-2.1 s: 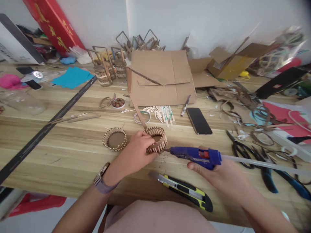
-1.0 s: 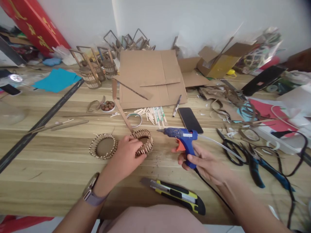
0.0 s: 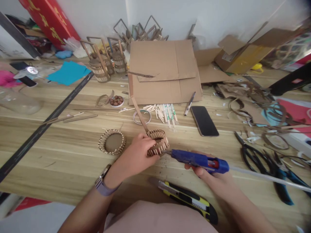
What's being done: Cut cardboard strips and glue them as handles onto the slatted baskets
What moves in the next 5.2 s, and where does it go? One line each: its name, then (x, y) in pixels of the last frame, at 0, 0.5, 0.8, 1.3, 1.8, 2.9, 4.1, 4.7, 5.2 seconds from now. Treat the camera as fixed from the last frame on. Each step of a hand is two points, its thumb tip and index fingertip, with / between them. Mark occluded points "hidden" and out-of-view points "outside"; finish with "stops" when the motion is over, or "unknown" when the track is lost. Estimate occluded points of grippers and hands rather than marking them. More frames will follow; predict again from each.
blue hot glue gun: (200, 161) (197, 160) (196, 159) (197, 160) (198, 160) (206, 177) (202, 175) (196, 181) (196, 181)
right hand: (193, 167)/(188, 170) (188, 164)/(189, 168) (187, 164)/(190, 168) (189, 164)/(193, 169) (191, 164)/(195, 167) (191, 173)/(196, 173) (190, 173)/(200, 177) (182, 176)/(191, 176) (183, 176)/(194, 178)

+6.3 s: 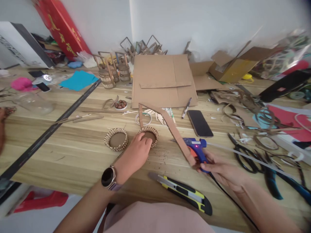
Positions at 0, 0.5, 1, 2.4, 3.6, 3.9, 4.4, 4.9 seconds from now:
long bent cardboard strip: (164, 114) (167, 112) (167, 112) (167, 112) (167, 112) (108, 86) (118, 84) (116, 78)
short cardboard strip: hidden (123, 153) (134, 165) (160, 142) (155, 138) (142, 132) (146, 133) (144, 128)
left hand: (145, 147)/(149, 147) (111, 164)/(112, 164) (122, 172)/(121, 178) (153, 151)/(152, 148) (155, 146)/(153, 148) (152, 142)/(151, 145) (157, 144)/(155, 147) (155, 140)/(154, 143)
right hand: (199, 164)/(190, 152) (193, 159)/(188, 151) (192, 158)/(190, 153) (158, 145)/(154, 148) (157, 142)/(156, 145) (165, 141)/(162, 143) (163, 148)/(161, 150) (169, 145)/(167, 150)

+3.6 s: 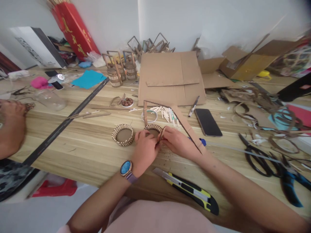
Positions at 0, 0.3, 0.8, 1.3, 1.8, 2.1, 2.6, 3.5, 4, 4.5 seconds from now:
long bent cardboard strip: (173, 108) (117, 81) (127, 79) (125, 74) (134, 72) (169, 89) (182, 112) (167, 106) (160, 109) (162, 109)
short cardboard strip: (161, 135) (148, 129) (152, 130) (150, 125) (154, 125) (165, 136) (168, 141) (167, 140) (168, 139) (169, 137)
left hand: (160, 143)/(159, 145) (157, 139)/(156, 142) (163, 140)/(161, 144) (161, 136)/(160, 139) (161, 140)/(162, 140) (165, 146)/(162, 148) (164, 147)/(162, 149) (168, 146)/(166, 138) (164, 138)/(172, 139) (168, 141)/(173, 140)
right hand: (163, 139)/(161, 142) (171, 138)/(167, 139) (168, 144)/(166, 146) (175, 142)/(172, 147) (201, 139)/(206, 152) (227, 146)/(231, 148) (174, 145)/(171, 144) (186, 148)/(194, 160) (167, 146)/(169, 155) (167, 142)/(169, 152)

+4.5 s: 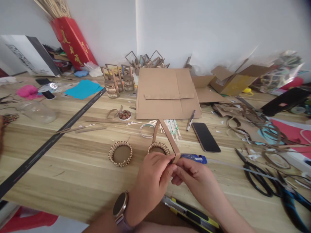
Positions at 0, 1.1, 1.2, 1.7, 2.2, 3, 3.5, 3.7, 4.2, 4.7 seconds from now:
long bent cardboard strip: (168, 135) (172, 140) (172, 140) (174, 142) (169, 145) (170, 144) (172, 145) (172, 144) (174, 141) (176, 141)
short cardboard strip: (173, 161) (183, 162) (183, 162) (183, 165) (181, 168) (182, 168) (181, 168) (183, 167) (188, 160) (190, 159)
left hand: (172, 165)/(177, 163) (181, 170)/(187, 159) (182, 169)/(187, 158) (181, 170)/(187, 162) (178, 172)/(184, 166) (179, 173)/(185, 168) (180, 175)/(185, 175) (181, 174)/(188, 168) (188, 165)/(192, 163) (191, 164)/(197, 166)
right hand: (171, 166)/(172, 177) (181, 162)/(181, 169) (181, 162)/(181, 169) (184, 147)/(182, 151) (152, 135)/(149, 141) (155, 136)/(151, 140) (188, 169)/(185, 168) (184, 172)/(184, 169) (191, 162)/(192, 162) (195, 161)/(194, 160)

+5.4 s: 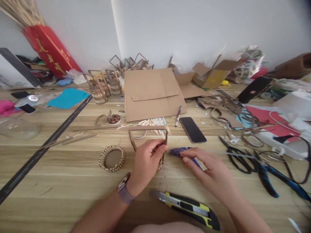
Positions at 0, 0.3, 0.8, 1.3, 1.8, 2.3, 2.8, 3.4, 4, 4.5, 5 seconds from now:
long bent cardboard strip: (147, 127) (141, 125) (146, 139) (153, 142) (156, 144) (158, 141) (157, 140) (157, 141) (154, 140) stops
left hand: (165, 145)/(167, 143) (161, 142)/(163, 141) (162, 149)/(166, 147) (167, 151)/(169, 150) (169, 151)/(171, 153) (138, 176)/(143, 178) (128, 143)/(141, 153) (131, 149)/(144, 157) (133, 144)/(139, 150) (136, 144)/(138, 153) (134, 144)/(139, 151)
right hand: (185, 158)/(180, 157) (179, 159)/(176, 158) (163, 152)/(161, 155) (165, 153)/(162, 158) (168, 153)/(162, 157) (168, 154)/(167, 159) (168, 154)/(169, 160) (168, 155)/(170, 162) (167, 154)/(169, 162) (167, 155)/(168, 160) (167, 154)/(170, 162)

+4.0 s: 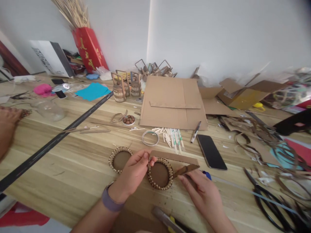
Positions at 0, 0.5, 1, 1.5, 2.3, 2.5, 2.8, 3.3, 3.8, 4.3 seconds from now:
long bent cardboard strip: (174, 157) (172, 157) (173, 158) (172, 160) (173, 159) (172, 158) (172, 158) (171, 158) (181, 157) (181, 157)
left hand: (149, 154)/(152, 161) (152, 155)/(150, 164) (150, 154)/(152, 162) (150, 160)/(151, 166) (149, 160)/(152, 161) (134, 153)/(137, 152) (166, 192)/(172, 197) (184, 172)/(188, 169) (184, 172)/(187, 165) (180, 170)/(184, 165)
right hand: (181, 175)/(182, 183) (181, 175)/(180, 181) (181, 174)/(183, 185) (182, 175)/(181, 183) (181, 175)/(183, 184) (181, 174)/(183, 183) (181, 174)/(181, 183) (182, 175)/(177, 176) (201, 184)/(201, 180) (209, 192)/(208, 187)

